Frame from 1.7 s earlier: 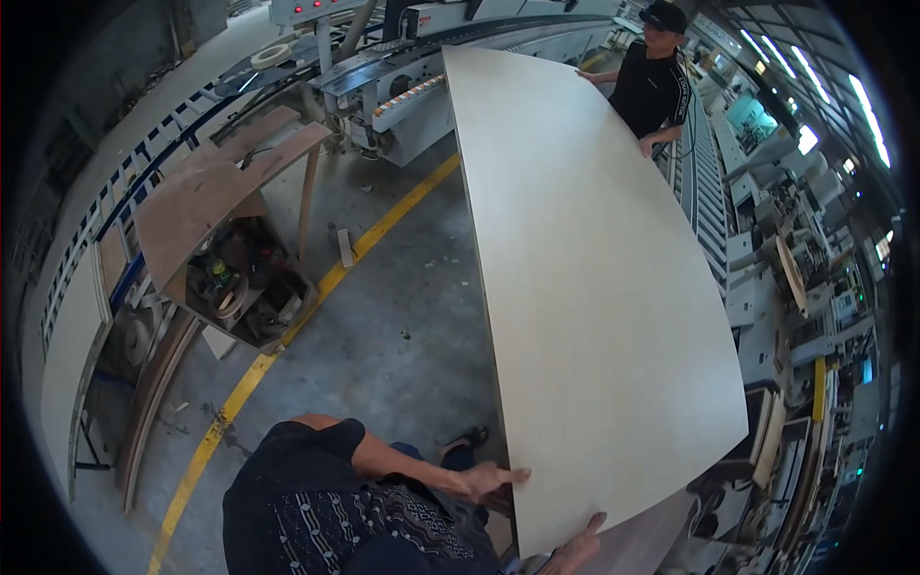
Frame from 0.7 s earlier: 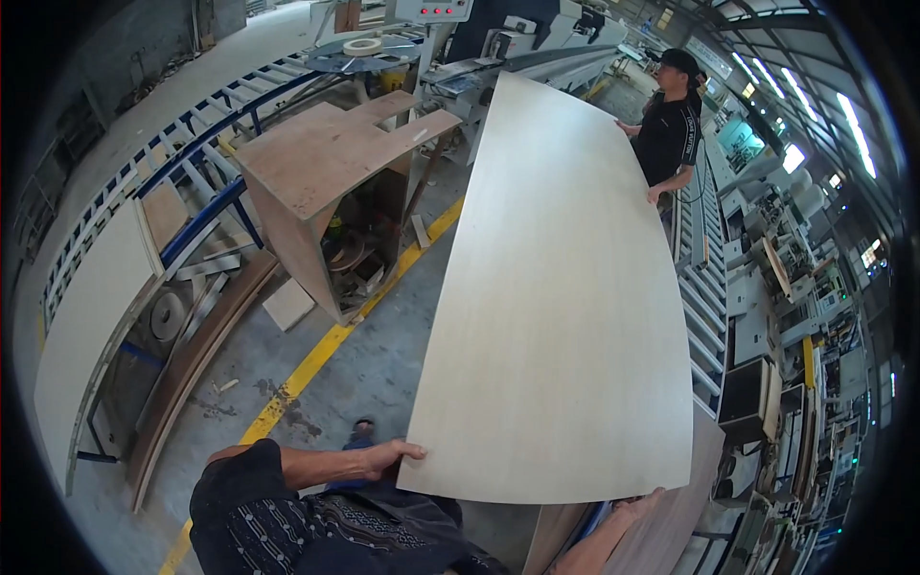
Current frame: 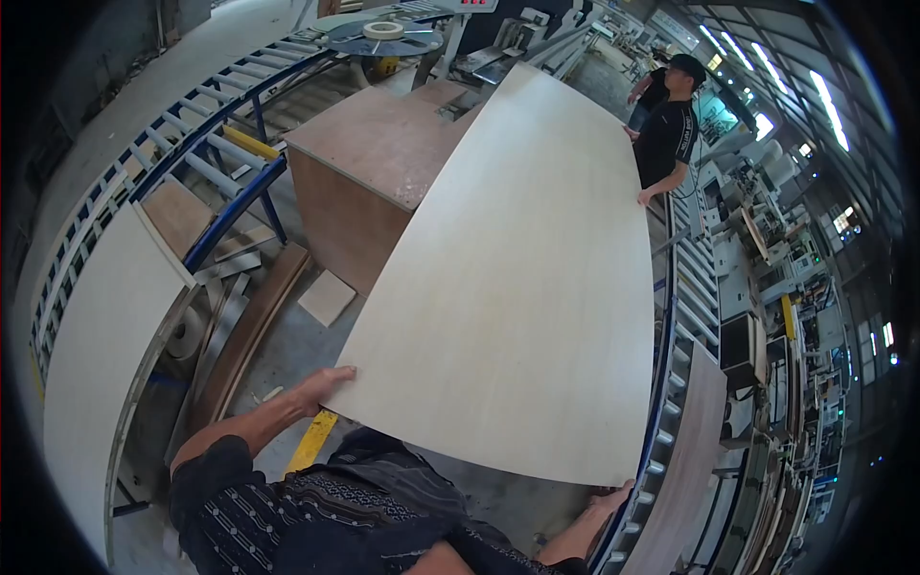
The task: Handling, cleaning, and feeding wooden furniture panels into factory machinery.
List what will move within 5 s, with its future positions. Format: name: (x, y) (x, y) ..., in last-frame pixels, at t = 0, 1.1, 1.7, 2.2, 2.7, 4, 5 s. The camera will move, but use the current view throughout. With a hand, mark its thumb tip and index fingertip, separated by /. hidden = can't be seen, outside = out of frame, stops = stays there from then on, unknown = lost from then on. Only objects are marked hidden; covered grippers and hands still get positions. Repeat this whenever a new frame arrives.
large pale wooden panel: (529, 273) (445, 252) (432, 242) (432, 240) (432, 234) (471, 199) (497, 175)
left hand: (354, 371)/(363, 379) (244, 325)/(252, 340) (245, 312)/(252, 328) (246, 308)/(250, 327) (252, 298)/(255, 317) (301, 237)/(302, 258) (295, 173)/(302, 176)
right hand: (635, 480)/(622, 470) (550, 513)/(540, 508) (552, 494)/(549, 490) (535, 492)/(547, 484) (529, 505)/(544, 489) (578, 404)/(575, 408) (597, 345)/(585, 347)

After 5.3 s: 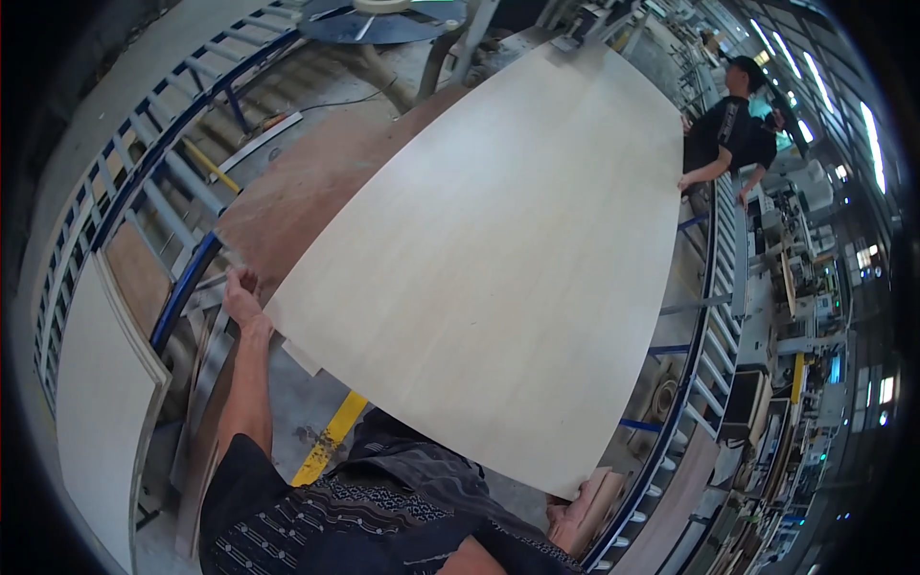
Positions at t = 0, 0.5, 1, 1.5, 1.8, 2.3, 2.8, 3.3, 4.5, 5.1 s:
large pale wooden panel: (515, 241) (532, 210) (535, 205) (561, 168) (592, 131) (592, 131) (592, 131) (592, 131) hidden hidden
left hand: (232, 269)/(244, 270) (264, 225)/(271, 233) (389, 274)/(368, 260) (420, 368)/(419, 351) (264, 353)/(271, 343) (155, 356)/(157, 364) (147, 240)/(149, 248) (252, 63)/(253, 68) (299, 25)/(294, 28) outside
right hand: (590, 482)/(580, 475) (602, 442)/(588, 437) (617, 404)/(601, 400) (638, 361)/(626, 366) (563, 346)/(565, 352) (424, 318)/(454, 332) (435, 326)/(464, 352) (355, 228)/(376, 243) (358, 33)/(356, 45) outside

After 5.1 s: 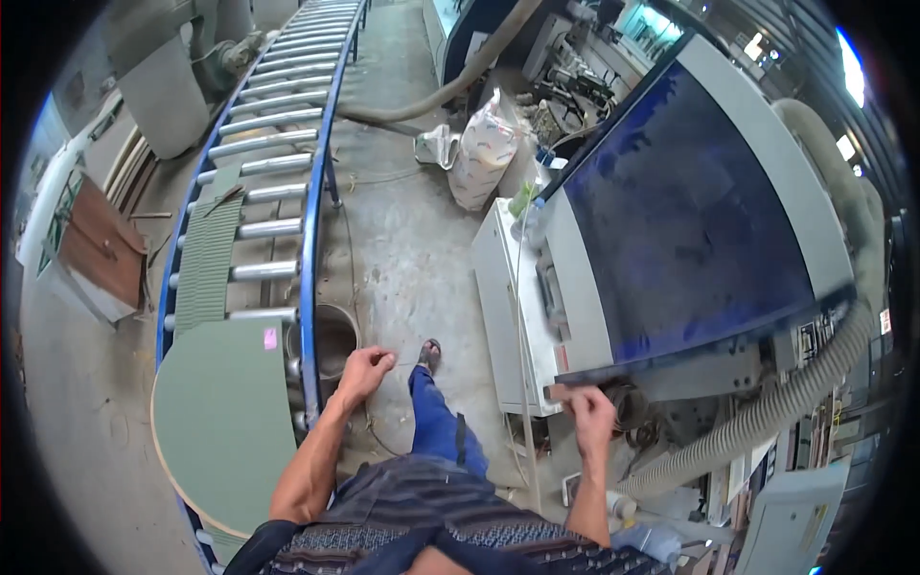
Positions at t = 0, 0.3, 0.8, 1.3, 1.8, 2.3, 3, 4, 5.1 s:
left hand: (389, 360)/(387, 364) (328, 353)/(326, 358) (357, 205)/(352, 211) (397, 122)/(395, 123) (427, 114)/(425, 120) (446, 111)/(443, 117) (453, 107)/(452, 111) (451, 109)/(449, 115) (502, 83)/(496, 87)
right hand: (579, 397)/(572, 399) (554, 263)/(547, 274) (538, 142)/(534, 146) (590, 130)/(585, 131) (617, 136)/(613, 138) (630, 131)/(632, 137) (629, 128)/(631, 134) stops

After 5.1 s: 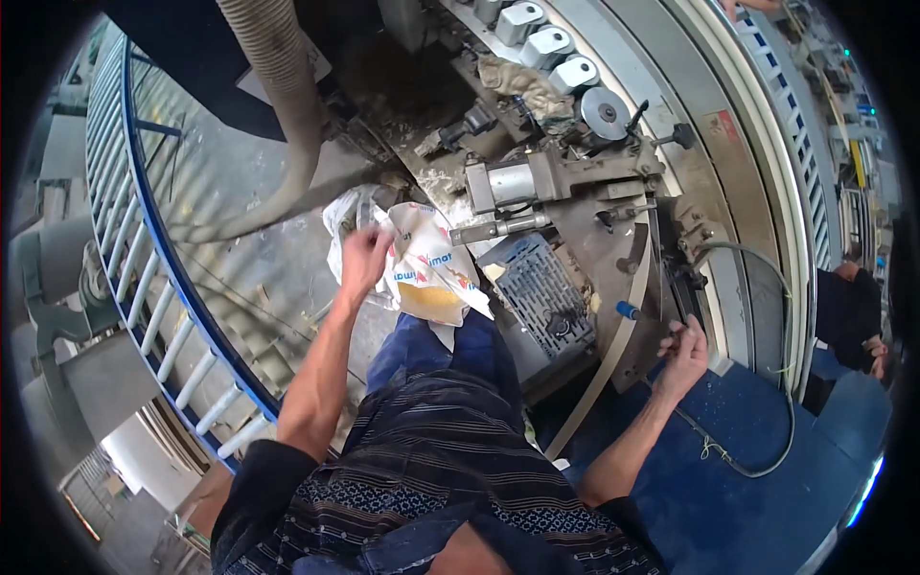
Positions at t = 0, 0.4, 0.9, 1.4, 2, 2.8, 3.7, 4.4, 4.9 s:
small grey-green scouring pad: hidden (545, 103) (559, 105) (548, 87) (497, 41) outside hidden (531, 16) (564, 118)
left hand: (389, 234)/(385, 242) (546, 119)/(548, 100) (553, 121)/(556, 106) (552, 102)/(551, 93) (505, 48)/(497, 38) outside outside (530, 29)/(521, 14) (558, 119)/(561, 107)
right hand: (692, 329)/(690, 316) (655, 366)/(653, 355) unknown

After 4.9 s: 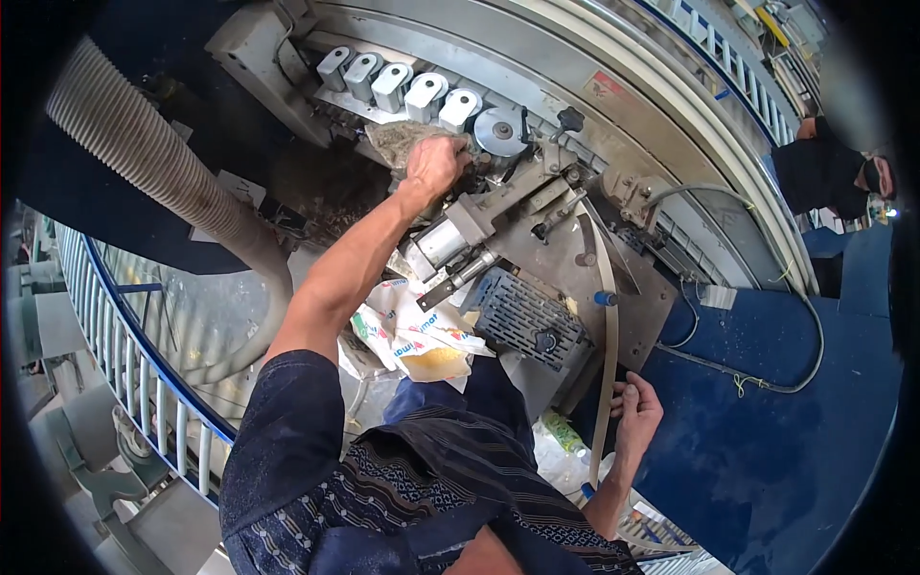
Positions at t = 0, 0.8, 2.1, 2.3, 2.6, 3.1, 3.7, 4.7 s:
left hand: (466, 157)/(465, 144) (456, 150)/(457, 143) (436, 167)/(452, 149) (433, 172)/(445, 156) (433, 159)/(441, 150) (431, 157)/(437, 149) (447, 217)/(451, 211) (633, 574)/(634, 574)
right hand: (632, 381)/(629, 372) (632, 382)/(629, 372) (667, 277)/(661, 281) (669, 279)/(662, 282) (670, 289)/(662, 286) (668, 314)/(659, 304) (569, 476)/(562, 469) outside

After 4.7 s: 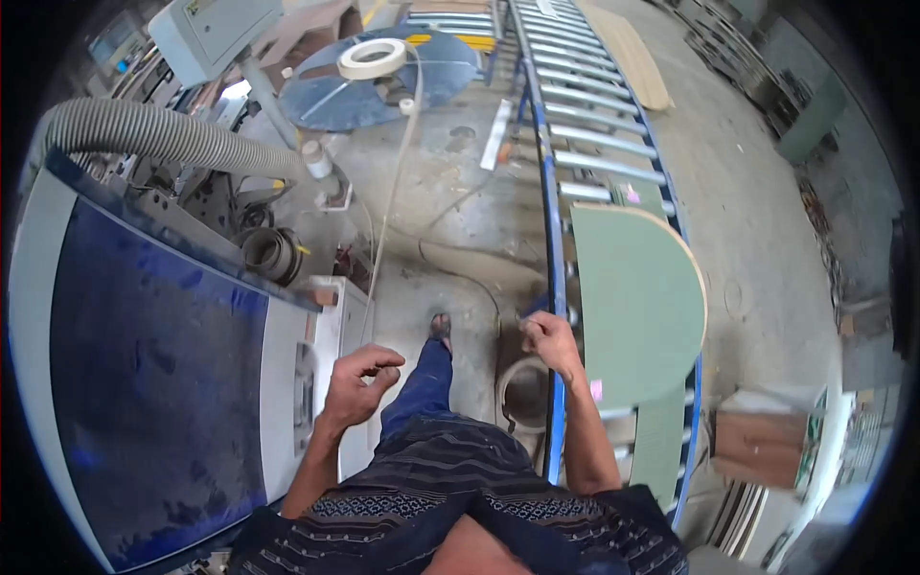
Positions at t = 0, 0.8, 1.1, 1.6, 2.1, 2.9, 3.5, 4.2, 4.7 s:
left hand: (395, 369)/(400, 360) (464, 54)/(462, 57) (425, 18)/(427, 21) (392, 8)/(391, 12) (378, 12)/(377, 15) (327, 25)/(317, 28) (320, 29)/(312, 31) (318, 33)/(321, 36) (294, 33)/(299, 35)
right hand: (529, 325)/(527, 337) (555, 234)/(552, 238) (571, 79)/(569, 84) (523, 52)/(525, 56) (474, 35)/(476, 37) (411, 19)/(412, 22) (378, 16)/(382, 16) (335, 20)/(336, 24) (285, 33)/(287, 33)

